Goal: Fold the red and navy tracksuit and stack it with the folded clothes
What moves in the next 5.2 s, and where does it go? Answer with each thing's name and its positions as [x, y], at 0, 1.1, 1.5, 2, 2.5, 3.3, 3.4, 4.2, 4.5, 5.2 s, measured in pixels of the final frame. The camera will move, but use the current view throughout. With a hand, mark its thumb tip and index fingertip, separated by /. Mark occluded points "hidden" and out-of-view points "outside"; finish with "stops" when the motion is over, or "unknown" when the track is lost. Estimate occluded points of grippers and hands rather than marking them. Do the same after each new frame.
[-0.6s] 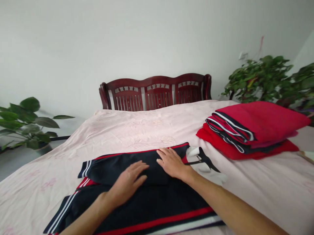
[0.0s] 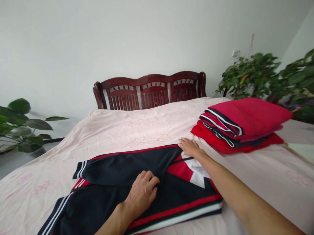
red and navy tracksuit jacket: [140, 188] [142, 187] [142, 187] [142, 191] [136, 200] [134, 234] stops
left hand: [154, 187]/[159, 184] [113, 211]/[116, 190] [66, 210]/[70, 194] [62, 205]/[63, 201] [59, 211]/[61, 218] [113, 208]/[114, 186] [116, 210]/[117, 190] [113, 208]/[116, 191] stops
right hand: [179, 144]/[177, 141] [172, 178]/[169, 165] [174, 179]/[173, 166] [214, 168]/[217, 162] [212, 171]/[210, 160] [204, 170]/[204, 162] [205, 170]/[204, 162] [206, 168]/[205, 163] [205, 168]/[205, 163] [204, 167]/[204, 163]

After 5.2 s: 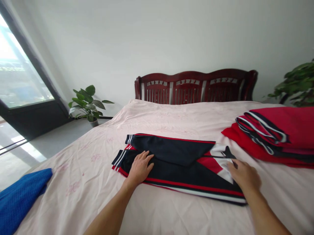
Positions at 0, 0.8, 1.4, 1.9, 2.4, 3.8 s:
left hand: [152, 163]/[154, 155] [103, 158]/[106, 156] [83, 173]/[82, 174] unknown
right hand: [229, 161]/[230, 160] [229, 161]/[231, 160] [229, 160]/[230, 160] [229, 161]/[230, 160] [230, 161]/[230, 158] [180, 163]/[177, 154]

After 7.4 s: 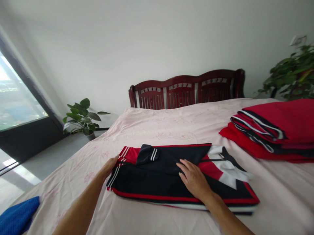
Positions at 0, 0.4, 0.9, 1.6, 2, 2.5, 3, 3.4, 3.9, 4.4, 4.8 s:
left hand: [122, 155]/[122, 164] [120, 156]/[119, 156] [146, 157]/[146, 155] unknown
right hand: [182, 172]/[177, 164] [182, 172]/[176, 164] [182, 172]/[177, 164] [182, 172]/[177, 164] [182, 172]/[177, 164] [181, 172]/[177, 164] [191, 167]/[193, 159] [207, 170]/[208, 160] [196, 163]/[199, 156] [201, 163]/[197, 157] [196, 157]/[194, 156]

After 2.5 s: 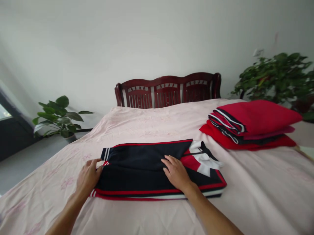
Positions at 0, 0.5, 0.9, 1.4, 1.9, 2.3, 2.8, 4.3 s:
left hand: [103, 163]/[102, 160] [125, 165]/[124, 156] stops
right hand: [166, 167]/[162, 160] [174, 162]/[176, 154] [188, 163]/[190, 154] [179, 157]/[182, 150] [183, 157]/[180, 152] [179, 152]/[178, 151] [180, 152]/[179, 155] [177, 162]/[176, 163]

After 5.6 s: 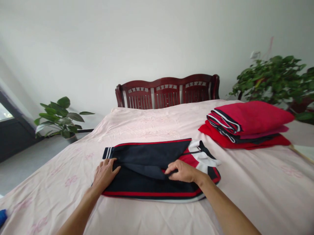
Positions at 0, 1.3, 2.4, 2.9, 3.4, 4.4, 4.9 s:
red and navy tracksuit jacket: [157, 170] [158, 168] [159, 168] [159, 169] [159, 169] [156, 167] [165, 169]
left hand: [118, 165]/[116, 159] [130, 173]/[132, 160] [128, 172]/[130, 173] [129, 172]/[129, 173] [116, 164]/[110, 157] [114, 155]/[116, 153] [141, 148]/[140, 141]
right hand: [170, 178]/[163, 176] [167, 169]/[166, 157] [158, 165]/[150, 157] [144, 164]/[143, 164] [151, 170]/[150, 159] [156, 168]/[153, 159] [148, 142]/[142, 142]

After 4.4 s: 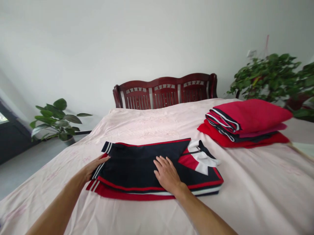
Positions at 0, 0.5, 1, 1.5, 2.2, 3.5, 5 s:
red and navy tracksuit jacket: [156, 169] [165, 170] [175, 169] [175, 168] [176, 165] [179, 170] [179, 166]
left hand: [112, 158]/[114, 155] [139, 151]/[138, 142] [151, 159]/[152, 149] [158, 177]/[155, 158] [157, 188]/[164, 170] [164, 197]/[169, 193] [160, 167]/[158, 158]
right hand: [156, 170]/[153, 160] [147, 143]/[141, 144] [155, 156]/[152, 148] [153, 152]/[152, 150] [165, 145]/[163, 142] [164, 139]/[162, 140] [170, 159]/[168, 148]

